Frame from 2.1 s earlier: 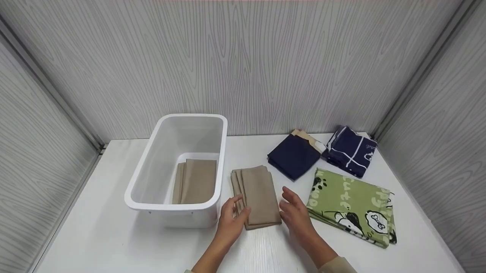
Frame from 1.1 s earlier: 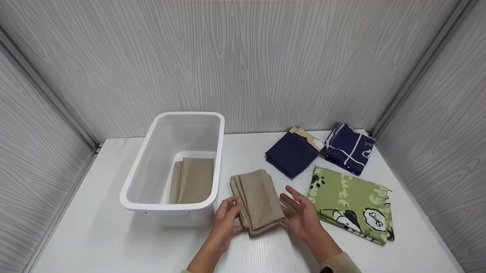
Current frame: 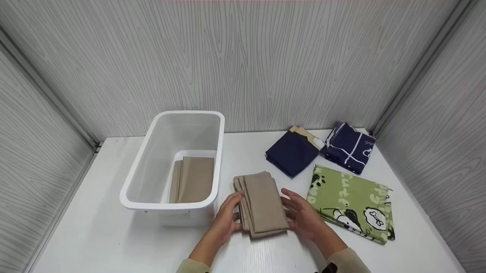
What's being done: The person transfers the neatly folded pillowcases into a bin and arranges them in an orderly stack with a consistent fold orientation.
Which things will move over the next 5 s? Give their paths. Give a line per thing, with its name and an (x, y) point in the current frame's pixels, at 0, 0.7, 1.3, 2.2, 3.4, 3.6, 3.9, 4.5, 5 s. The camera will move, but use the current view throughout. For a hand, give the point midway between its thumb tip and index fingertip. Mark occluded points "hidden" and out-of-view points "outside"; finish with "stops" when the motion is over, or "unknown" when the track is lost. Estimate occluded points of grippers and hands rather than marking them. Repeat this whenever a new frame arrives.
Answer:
left hand: (239, 190) (240, 186) (241, 185) (242, 182) (245, 192) (245, 193) (246, 196) stops
right hand: (283, 188) (278, 186) (276, 184) (275, 183) (275, 198) stops

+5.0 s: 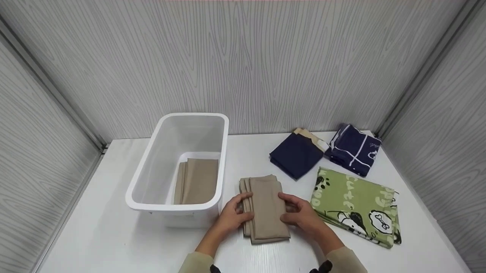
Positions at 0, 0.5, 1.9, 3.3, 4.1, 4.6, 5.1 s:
folded beige pillowcase: (264, 209) (264, 208) (271, 198) (270, 179) (261, 173) (250, 170) (241, 169)
left hand: (250, 200) (250, 200) (257, 189) (255, 169) (245, 163) (233, 161) (224, 159)
right hand: (276, 202) (276, 202) (284, 193) (286, 174) (278, 168) (267, 165) (258, 164)

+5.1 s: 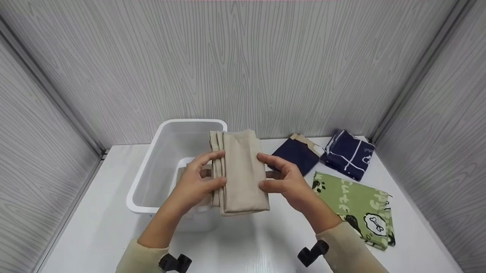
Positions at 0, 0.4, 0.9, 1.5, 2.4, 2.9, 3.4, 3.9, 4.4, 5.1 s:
folded beige pillowcase: (239, 172) (231, 171) (222, 169) (215, 170) (201, 170) (191, 169) stops
left hand: (223, 163) (214, 163) (206, 161) (199, 161) (187, 161) (179, 158) stops
right hand: (256, 167) (247, 166) (239, 165) (232, 166) (217, 165) (208, 164) (205, 163) (201, 161) stops

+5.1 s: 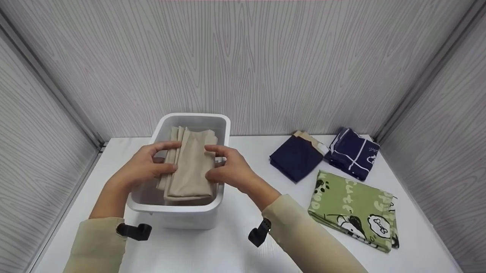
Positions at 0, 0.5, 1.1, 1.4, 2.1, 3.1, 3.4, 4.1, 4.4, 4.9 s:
folded beige pillowcase: (190, 165) (191, 166) (190, 165) (190, 165) (194, 183) stops
left hand: (177, 153) (178, 155) (179, 155) (179, 154) (176, 161) (221, 160) (262, 183) (309, 212) (316, 220) (304, 220)
right hand: (202, 158) (202, 159) (201, 159) (202, 157) (213, 152) (259, 162) (284, 170) (329, 198) (328, 207) (317, 211)

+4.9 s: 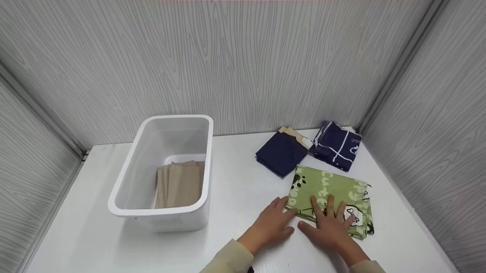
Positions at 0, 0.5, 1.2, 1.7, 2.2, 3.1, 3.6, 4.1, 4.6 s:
green cartoon-print pillowcase: (330, 201) (327, 203) (323, 206) (323, 211) (286, 198) (279, 198) (279, 192) (279, 194) (280, 197)
left hand: (292, 214) (291, 208) (283, 199) (287, 196) (243, 169) (248, 194) (247, 195) (247, 190) (248, 184)
right hand: (303, 204) (299, 209) (315, 190) (328, 193) (307, 191) (296, 200) (299, 192) (299, 193) (301, 195)

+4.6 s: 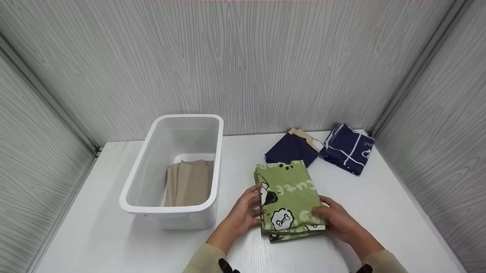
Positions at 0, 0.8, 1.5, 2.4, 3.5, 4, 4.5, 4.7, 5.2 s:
right hand: (310, 198) (310, 187) (307, 192) (307, 195) (305, 197) (305, 192) (308, 192) (308, 191) (308, 187)

